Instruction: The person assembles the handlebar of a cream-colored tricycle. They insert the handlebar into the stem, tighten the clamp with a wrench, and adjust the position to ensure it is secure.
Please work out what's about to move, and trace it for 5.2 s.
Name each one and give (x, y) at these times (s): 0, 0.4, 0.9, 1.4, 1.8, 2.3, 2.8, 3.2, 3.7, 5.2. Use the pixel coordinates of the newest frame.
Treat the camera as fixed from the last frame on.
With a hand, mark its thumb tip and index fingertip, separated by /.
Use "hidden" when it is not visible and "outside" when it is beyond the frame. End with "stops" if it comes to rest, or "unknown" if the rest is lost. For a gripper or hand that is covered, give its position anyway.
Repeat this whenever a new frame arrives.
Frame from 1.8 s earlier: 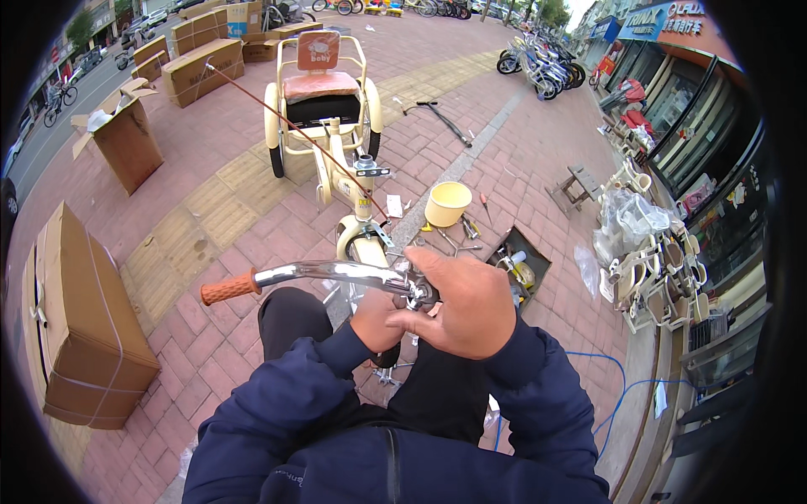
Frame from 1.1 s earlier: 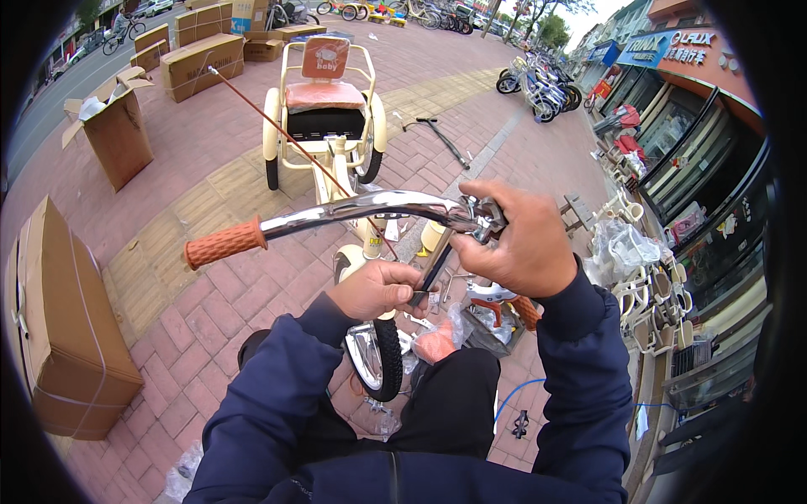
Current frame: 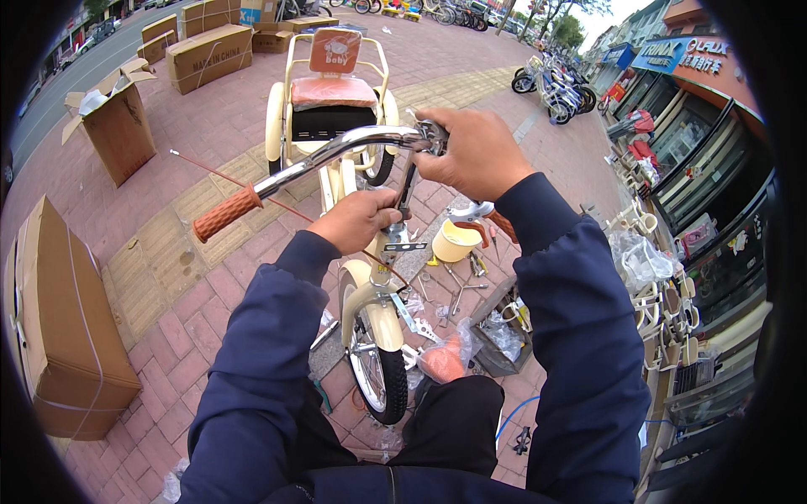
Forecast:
chrome handlebar with orange grips: (403, 137) (405, 158) (415, 176) (419, 168) (418, 164) (416, 205) (415, 211) (411, 208) (418, 217) (418, 224)
cream-colored tricycle: (340, 183) (341, 196) (346, 214) (347, 212) (346, 215) (346, 230) (345, 200) (348, 225) (345, 205) (343, 208)
left hand: (398, 216)/(405, 213) (401, 238)/(407, 236) (409, 265)/(416, 261) (422, 266)/(416, 255) (425, 264)/(420, 255) (419, 277)/(421, 255) (423, 267)/(424, 252) (420, 269)/(419, 258) (421, 270)/(420, 259) (414, 271)/(417, 258)
right hand: (420, 157)/(426, 127) (429, 179)/(429, 139) (443, 201)/(439, 160) (439, 193)/(437, 150) (441, 191)/(438, 153) (435, 220)/(431, 173) (435, 232)/(433, 186) (428, 229)/(435, 186) (427, 233)/(429, 191) (465, 185)/(465, 179)

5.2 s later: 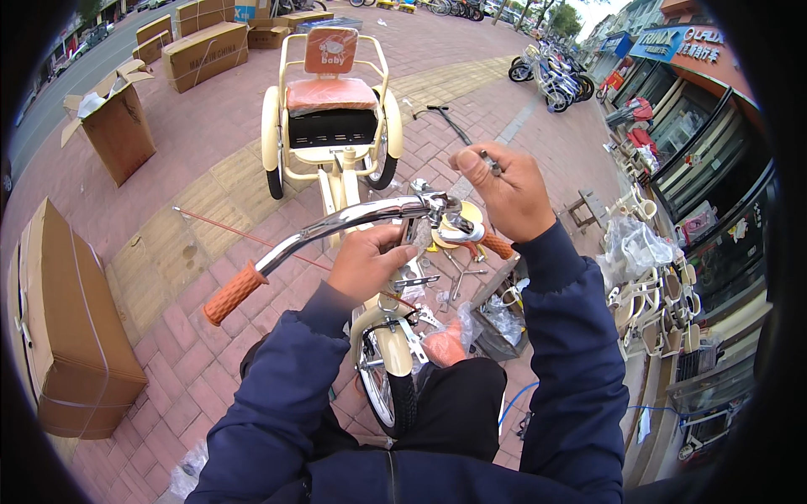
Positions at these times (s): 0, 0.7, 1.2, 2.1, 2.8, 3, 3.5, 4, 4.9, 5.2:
open-end steel wrench: (489, 164) (495, 172) (454, 181) (469, 212) (435, 166) (434, 165) (432, 165) (428, 163) (468, 180) (457, 177)
right hand: (455, 165)/(456, 160) (531, 151)/(506, 160) (485, 164)/(473, 171) (453, 209)/(463, 200) (425, 178)/(440, 171) (421, 177)/(438, 173) (417, 176)/(434, 170) (407, 171)/(432, 169) (511, 161)/(496, 171) (498, 158)/(486, 165)

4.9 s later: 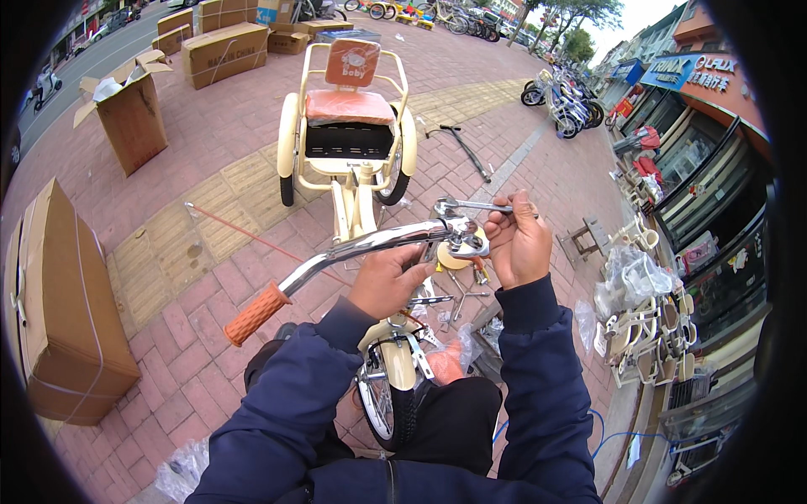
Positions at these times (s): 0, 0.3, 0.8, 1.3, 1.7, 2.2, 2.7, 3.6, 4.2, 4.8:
chrome handlebar with orange grips: (431, 231) (430, 230) (425, 231) (429, 243) (435, 238) (433, 239) (428, 226) (434, 258) (432, 251) (430, 253)
open-end steel wrench: (484, 207) (473, 203) (442, 234) (424, 188) (475, 203) (494, 230) (483, 227) (436, 206) (492, 249) (478, 232)
left hand: (430, 268)/(426, 263) (431, 267)/(425, 263) (430, 268)/(431, 254) (432, 275)/(428, 264) (433, 275)/(431, 261) (435, 270)/(453, 240) (457, 239)/(452, 227) (480, 273)/(458, 250) (470, 265)/(465, 238) (471, 269)/(456, 240)
right hand: (526, 191)/(511, 200) (513, 187)/(501, 194) (431, 271)/(444, 260) (372, 171)/(372, 152) (477, 185)/(494, 202) (512, 250)/(523, 245) (508, 256)/(511, 236) (387, 176)/(402, 185) (533, 252)/(545, 293) (487, 203)/(507, 230)

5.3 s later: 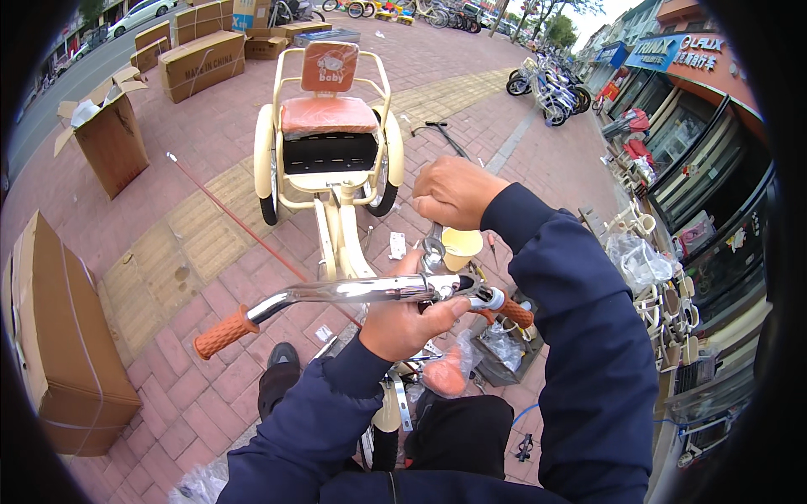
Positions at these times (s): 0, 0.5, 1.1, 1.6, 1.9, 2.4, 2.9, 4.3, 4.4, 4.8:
chrome handlebar with orange grips: (419, 289) (416, 295) (424, 289) (423, 286) (422, 289) (420, 293) (421, 289) (424, 275) (423, 276) (419, 260)
open-end steel wrench: (435, 237) (427, 246) (484, 277) (457, 236) (458, 247) (472, 275) (461, 238) (486, 246) (485, 245) (475, 310)
left hand: (464, 303)/(443, 267) (461, 308)/(447, 272) (466, 305)/(455, 271) (469, 302)/(447, 263) (468, 303)/(447, 264) (465, 311)/(453, 271) (463, 310)/(451, 263) (408, 298)/(447, 254) (383, 293)/(444, 251) (414, 280)/(428, 237)
right hand: (420, 203)/(441, 201) (397, 214)/(412, 214) (501, 302)/(534, 309) (461, 209)/(484, 221) (460, 223)/(483, 236) (497, 282)/(519, 303) (465, 212)/(487, 231) (463, 241)/(499, 252) (462, 244)/(501, 252) (457, 322)/(477, 324)

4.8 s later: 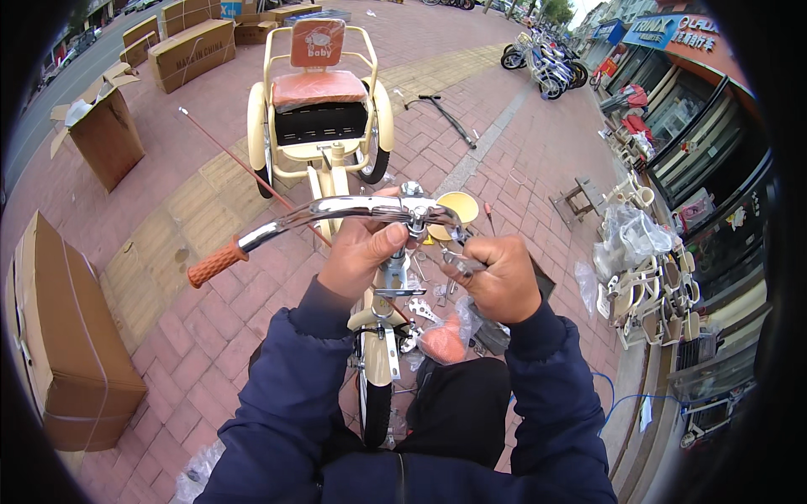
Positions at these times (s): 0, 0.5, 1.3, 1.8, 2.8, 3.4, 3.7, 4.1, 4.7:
chrome handlebar with orange grips: (403, 209) (394, 185) (395, 191) (397, 190) (407, 197) (407, 192) (383, 189) (355, 153) (336, 145)
cream-colored tricycle: (332, 186) (357, 169) (354, 158) (352, 158) (352, 156) (384, 240) (394, 272) (391, 226) (387, 223)
open-end steel wrench: (464, 262) (426, 329) (464, 189) (496, 176) (491, 159) (508, 223) (420, 340) hidden hidden
left hand: (396, 225)/(413, 191) (412, 202)/(407, 196) (338, 176)/(382, 165) (368, 182)/(387, 163) (373, 168)/(416, 178) (374, 180)/(407, 172) (364, 169)/(398, 156) (314, 146)/(361, 126) (318, 137)/(348, 118)
right hand: (446, 274)/(467, 278) (415, 332)/(422, 349) (463, 188)/(420, 208) (444, 177)/(442, 171) (451, 172)/(440, 178) (491, 230)/(463, 236) (415, 346)/(410, 363) (383, 385)/(390, 394) (415, 347)/(420, 347)

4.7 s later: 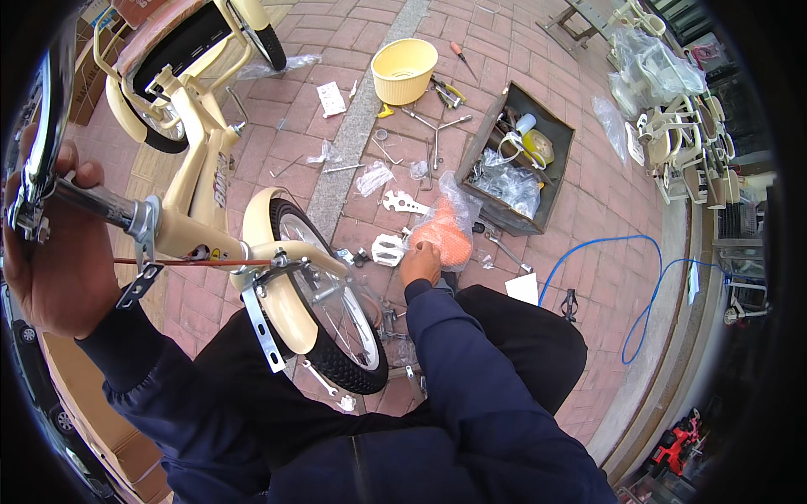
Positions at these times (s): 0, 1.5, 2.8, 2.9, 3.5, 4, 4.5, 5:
chrome handlebar with orange grips: (35, 183) (102, 190) (116, 319) (118, 319) (122, 313) (122, 303) (124, 293) (123, 294)
cream-colored tricycle: (202, 170) (140, 272) (37, 275) (38, 274) (38, 264) (42, 269) (47, 274) (43, 265)
long offset ring wrench: hidden (468, 155) (314, 474) (321, 472) (318, 385) (306, 396) (270, 440) outside
right hand: (412, 250)/(419, 247) (498, 115)/(490, 127) (215, 424)/(226, 374) (222, 433)/(222, 348) (319, 393)/(292, 357) (362, 426)/(303, 395) (376, 492)/(273, 447) outside

